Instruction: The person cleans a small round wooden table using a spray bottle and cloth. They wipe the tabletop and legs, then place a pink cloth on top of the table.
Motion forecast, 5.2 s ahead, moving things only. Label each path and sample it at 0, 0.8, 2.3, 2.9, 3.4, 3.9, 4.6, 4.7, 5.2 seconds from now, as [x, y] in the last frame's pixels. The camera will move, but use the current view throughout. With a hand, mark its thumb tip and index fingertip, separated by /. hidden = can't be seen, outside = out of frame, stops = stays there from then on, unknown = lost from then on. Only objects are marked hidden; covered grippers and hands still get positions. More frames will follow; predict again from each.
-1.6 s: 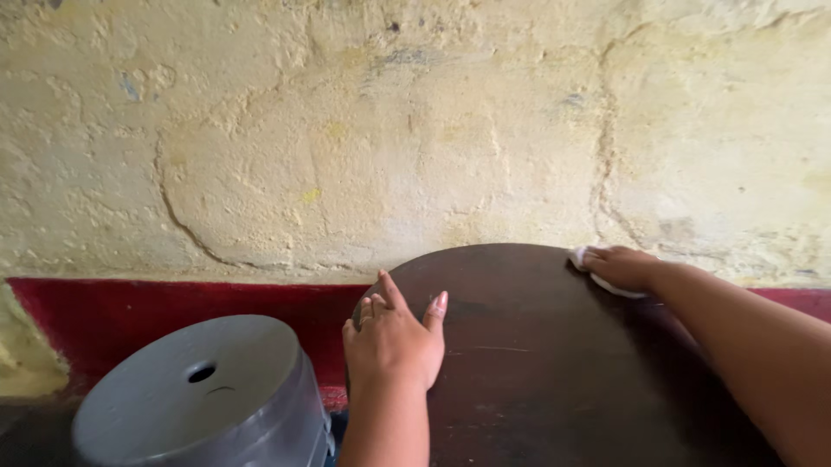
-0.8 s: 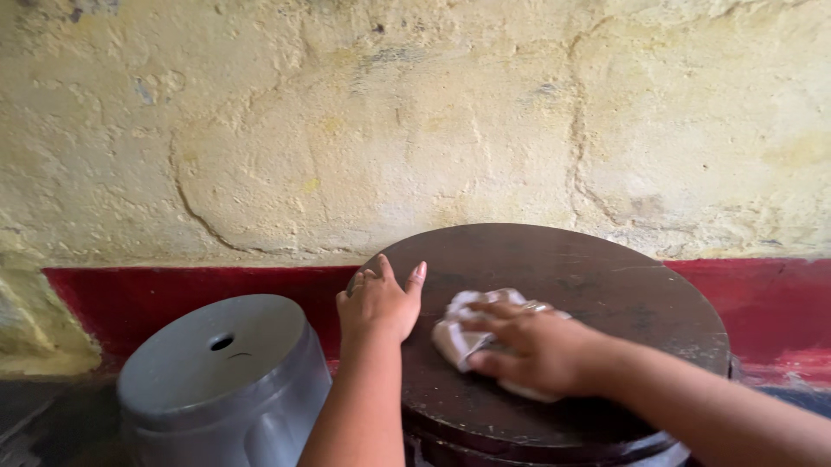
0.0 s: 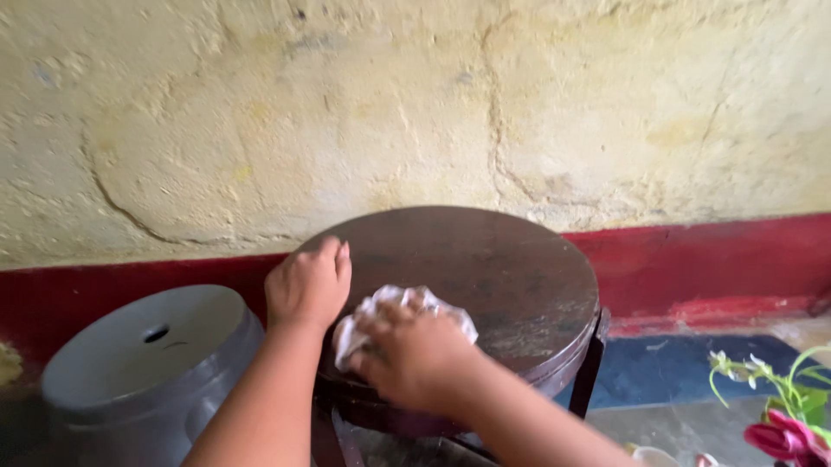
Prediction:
pale wiping cloth: [396, 318] [576, 339] [527, 399] [514, 399] outside outside outside outside outside
left hand: [348, 250]/[334, 253] [389, 290]/[384, 321] [383, 292]/[374, 328] [382, 292]/[380, 314] [389, 301]/[384, 321] outside/[638, 462] outside outside [604, 465]/[572, 442]
right hand: [362, 366]/[369, 318] [578, 366]/[597, 315] [528, 404]/[547, 404] [529, 409]/[535, 406] outside/[806, 455] [697, 466]/[684, 434] outside/[654, 448] outside/[656, 447] [673, 449]/[658, 430]

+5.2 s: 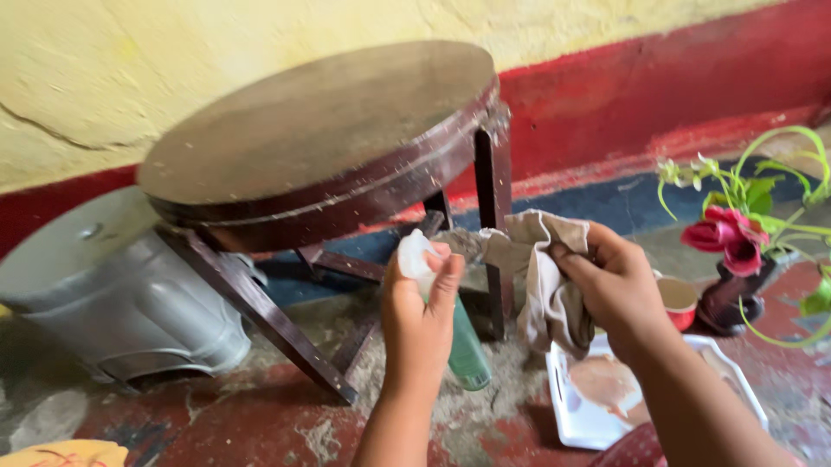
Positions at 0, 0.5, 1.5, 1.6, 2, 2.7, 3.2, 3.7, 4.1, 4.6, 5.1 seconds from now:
pale wiping cloth: [543, 272] [449, 243] [503, 233] [506, 232] [502, 231] [454, 265] [494, 235] [580, 309] [577, 314] [572, 312] [546, 243]
small green spray bottle: [449, 324] [347, 280] [427, 239] [421, 244] [344, 261] [230, 335] [393, 288] [517, 321] [532, 350] [540, 349] [550, 365]
left hand: [461, 259]/[441, 250] [384, 219]/[303, 175] [456, 232]/[421, 223] [444, 233]/[414, 237] [376, 236]/[342, 244] [242, 267]/[219, 288] [418, 270]/[406, 257] [525, 323]/[519, 304] [533, 355]/[531, 339] [543, 361]/[539, 334] [531, 235]/[523, 224]
right hand: [557, 249]/[547, 237] [472, 207]/[468, 176] [523, 205]/[522, 180] [528, 203]/[525, 180] [521, 203]/[517, 180] [469, 239]/[460, 211] [507, 211]/[499, 191] [552, 282]/[536, 259] [551, 289]/[535, 270] [544, 291]/[530, 264] [556, 230]/[545, 205]

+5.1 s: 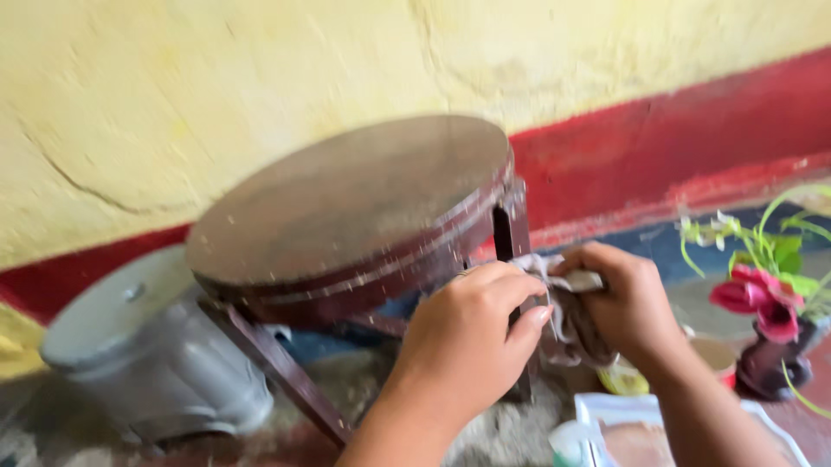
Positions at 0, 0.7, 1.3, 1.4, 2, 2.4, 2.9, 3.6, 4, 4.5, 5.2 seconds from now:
pale wiping cloth: [561, 309] [375, 290] [439, 232] [377, 266] [477, 213] [414, 275] [366, 329] [240, 292] [302, 260] [195, 278] [160, 331]
left hand: [544, 309]/[537, 296] [339, 228]/[322, 210] [336, 226]/[318, 216] [337, 224]/[319, 211] [333, 222]/[319, 213] [327, 222]/[314, 212] [333, 221]/[318, 211] [197, 218]/[223, 204] [358, 286]/[351, 255] [207, 280]/[172, 257] [162, 332]/[144, 317]
right hand: [572, 290]/[560, 265] [371, 341]/[358, 293] [453, 235]/[471, 231] [382, 302]/[406, 255] [484, 232]/[497, 217] [424, 260]/[423, 258] [392, 307]/[393, 297] [234, 345]/[235, 286] [378, 166]/[394, 149] [386, 197]/[406, 187] [393, 197]/[402, 192]

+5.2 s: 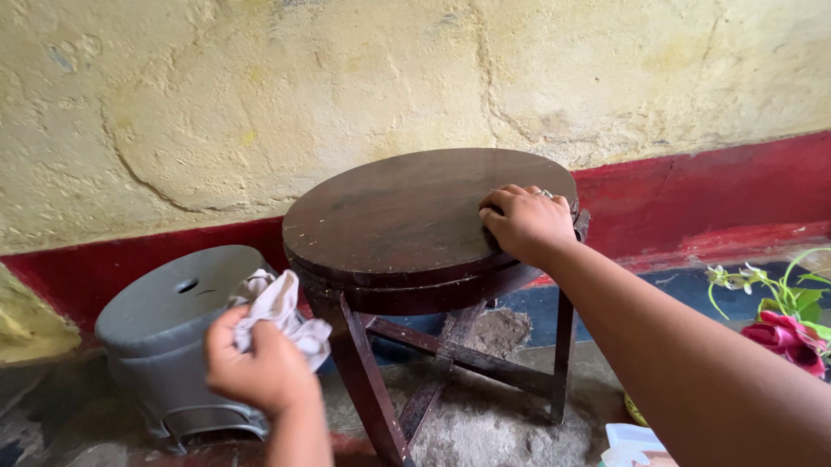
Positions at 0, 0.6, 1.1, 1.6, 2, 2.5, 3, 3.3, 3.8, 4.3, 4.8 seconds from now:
pale wiping cloth: [279, 318] [431, 286] [389, 292] [402, 250] [494, 246] [485, 251] [506, 272] [524, 268] [509, 265] [492, 263] [529, 241]
left hand: [279, 319]/[268, 303] [474, 307]/[470, 289] [414, 316]/[411, 299] [388, 237]/[363, 239] [444, 176]/[455, 196] [456, 214]/[436, 233] [460, 226]/[437, 238] [460, 231]/[436, 247] [453, 232]/[439, 237] [450, 237]/[438, 239] [449, 237]/[437, 231]
right hand: [486, 214]/[488, 210] [485, 215]/[485, 208] [485, 216]/[485, 209] [485, 192]/[477, 187] [486, 224]/[488, 192] [498, 283]/[482, 259] [469, 298]/[514, 266] [528, 259]/[555, 246] [501, 271]/[530, 253] [483, 285]/[489, 270] [511, 274]/[512, 266]

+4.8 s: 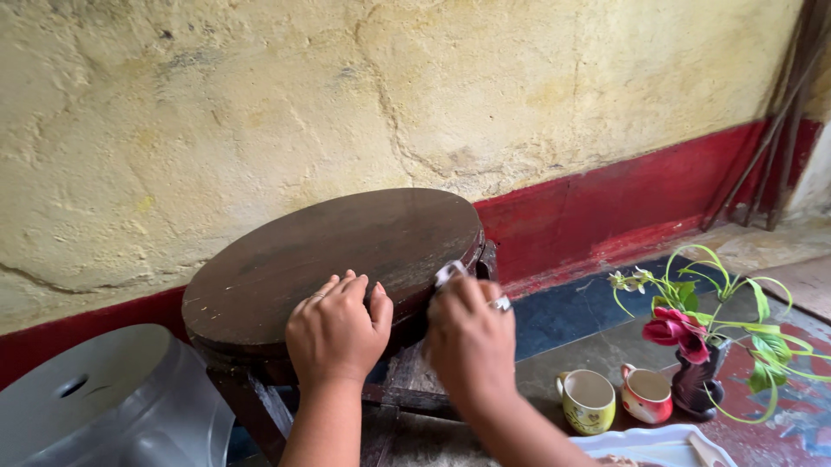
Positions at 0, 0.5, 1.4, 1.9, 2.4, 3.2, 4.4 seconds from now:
pale wiping cloth: [449, 279] [473, 309] [432, 333] [445, 332] [480, 333] [476, 280] [451, 249]
left hand: [371, 286]/[359, 280] [370, 287]/[359, 281] [324, 249]/[348, 271] [334, 249]/[352, 270] [357, 270]/[354, 282] [371, 286]/[354, 279] [339, 267]/[344, 284]
right hand: [437, 314]/[436, 306] [472, 283]/[466, 263] [421, 324]/[425, 305] [431, 300]/[428, 294] [461, 283]/[464, 274] [466, 315]/[478, 270] [424, 234]/[425, 228]

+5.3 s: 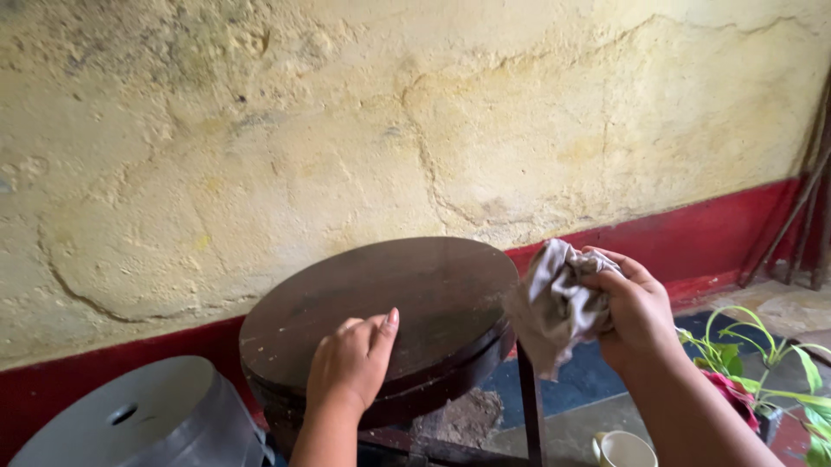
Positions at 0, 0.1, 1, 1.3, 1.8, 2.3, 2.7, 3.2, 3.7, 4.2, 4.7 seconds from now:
pale wiping cloth: [558, 301] [531, 283] [410, 352] [454, 316] [296, 319] [434, 309] [303, 335] [414, 330] [358, 318] [461, 297] [342, 311]
left hand: [393, 307]/[389, 322] [392, 309]/[388, 322] [440, 344]/[416, 328] [480, 318]/[457, 283] [337, 311]/[288, 300] [467, 324]/[424, 289] [353, 336]/[290, 321] [439, 336]/[394, 307] [395, 316]/[345, 299] [428, 305]/[383, 271] [308, 293]/[295, 316]
right hand: [589, 271]/[582, 250] [568, 258]/[557, 241] [463, 288]/[476, 276] [470, 274]/[479, 275] [466, 281]/[478, 277] [470, 269]/[480, 270] [467, 272]/[483, 280] [474, 280]/[483, 275] [475, 270]/[480, 266] [476, 287]/[464, 266] [335, 348]/[315, 317]

